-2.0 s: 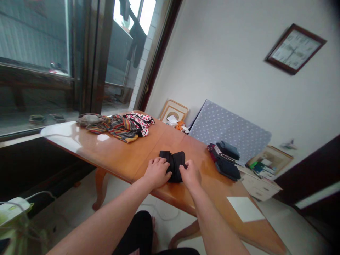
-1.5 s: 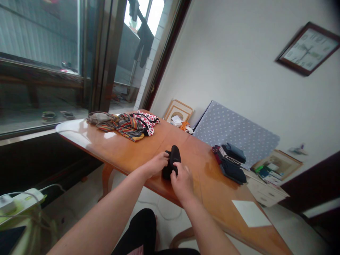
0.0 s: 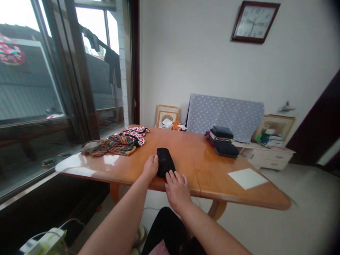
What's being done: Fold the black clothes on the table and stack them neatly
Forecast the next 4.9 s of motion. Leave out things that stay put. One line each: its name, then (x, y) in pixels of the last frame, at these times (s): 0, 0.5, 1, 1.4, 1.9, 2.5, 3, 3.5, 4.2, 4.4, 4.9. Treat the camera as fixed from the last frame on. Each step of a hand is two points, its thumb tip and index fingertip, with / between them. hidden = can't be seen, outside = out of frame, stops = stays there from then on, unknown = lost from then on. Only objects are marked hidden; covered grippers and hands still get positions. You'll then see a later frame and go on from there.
black garment: (165, 161) (168, 162) (176, 163) (175, 162) (181, 165) (186, 167) (187, 169) (183, 168) stops
left hand: (157, 157)/(159, 160) (162, 156)/(161, 154) (166, 155)/(164, 152) (174, 170)/(166, 160) (165, 167)/(165, 162) (175, 170)/(170, 163) (173, 170)/(170, 164) (165, 164)/(164, 163) (156, 162)/(155, 157) (165, 162)/(165, 158) (162, 158)/(161, 155)
right hand: (167, 184)/(165, 174) (175, 182)/(174, 174) (195, 173)/(193, 167) (187, 167)/(190, 159) (204, 165)/(201, 166) (199, 170)/(197, 169) (211, 172)/(213, 167) (197, 168)/(196, 165) (199, 169)/(201, 165) (199, 169)/(201, 165) (204, 170)/(204, 165)

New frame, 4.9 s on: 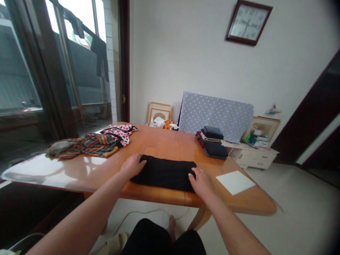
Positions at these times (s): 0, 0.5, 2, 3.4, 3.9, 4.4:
black garment: (165, 173) (164, 173) (166, 168) (169, 160) (172, 167) (172, 165)
right hand: (190, 175)/(191, 169) (183, 170)/(181, 171) (190, 166)/(194, 164) (196, 171)/(198, 170) (204, 178)/(204, 173) (170, 173)/(175, 179)

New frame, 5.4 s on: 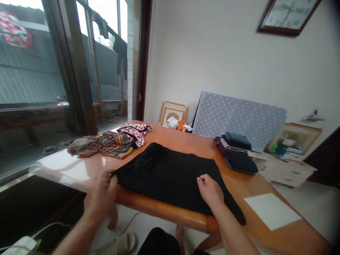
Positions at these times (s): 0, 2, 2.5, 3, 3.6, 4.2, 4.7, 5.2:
black garment: (174, 177) (171, 178) (174, 178) (175, 178) (181, 171) (185, 178) (186, 181) (183, 181)
right hand: (200, 178)/(199, 182) (209, 180)/(208, 175) (217, 179)/(221, 182) (222, 173)/(220, 169) (237, 167)/(235, 158) (245, 206)/(240, 197) (248, 196)/(252, 191) (243, 197)/(245, 188)

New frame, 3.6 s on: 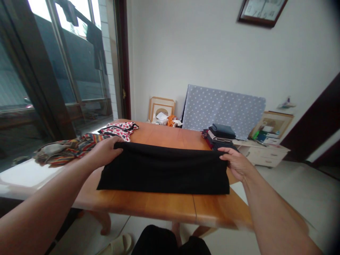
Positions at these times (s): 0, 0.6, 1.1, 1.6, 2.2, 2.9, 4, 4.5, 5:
black garment: (167, 169) (173, 175) (173, 178) (171, 178) (176, 182) stops
left hand: (122, 149)/(125, 143) (120, 180)/(125, 174) (125, 174)/(122, 165) (124, 172)/(120, 165) (125, 182)/(134, 166) (126, 162)/(129, 159) unknown
right hand: (221, 158)/(219, 149) (230, 194)/(226, 185) (232, 184)/(236, 179) (228, 185)/(230, 176) (222, 186)/(223, 170) (200, 178)/(199, 172) (188, 183)/(186, 181) stops

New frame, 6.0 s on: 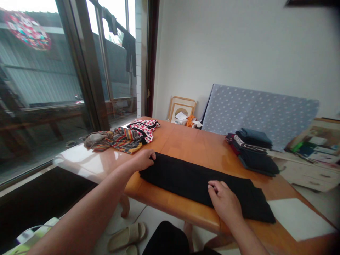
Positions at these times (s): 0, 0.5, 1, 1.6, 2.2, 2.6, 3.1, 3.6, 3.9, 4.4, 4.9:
black garment: (195, 182) (196, 182) (197, 182) (194, 179) (198, 180) (191, 175) (190, 175) (193, 176) (197, 177) (192, 175) (191, 176)
left hand: (153, 163)/(155, 159) (145, 150)/(149, 148) (164, 169)/(161, 159) (183, 173)/(183, 163) (196, 171)/(193, 162) (250, 188)/(242, 185) (235, 185)/(236, 175) (244, 184)/(239, 171) (239, 180)/(239, 174) (240, 185)/(242, 179) (241, 189)/(243, 187)
right hand: (212, 187)/(209, 185) (212, 187)/(209, 186) (212, 186)/(209, 185) (213, 181)/(210, 174) (278, 199)/(276, 196) (255, 202)/(251, 194) (271, 202)/(268, 201) (276, 207)/(275, 211) (271, 196)/(269, 193) (285, 209)/(284, 203) (274, 202)/(272, 201)

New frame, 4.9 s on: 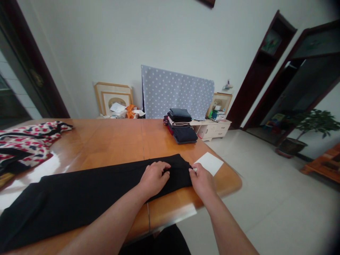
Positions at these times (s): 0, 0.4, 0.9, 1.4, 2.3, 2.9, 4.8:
black garment: (109, 191) (107, 193) (104, 195) (109, 192) (124, 192) (125, 188) hidden
left hand: (168, 173)/(171, 169) (168, 175)/(172, 171) (165, 171)/(168, 167) (164, 170)/(166, 164) (129, 179)/(132, 172) (67, 203)/(75, 191) (74, 212)/(68, 193)
right hand: (193, 169)/(192, 168) (189, 159)/(186, 156) (172, 168)/(175, 161) stops

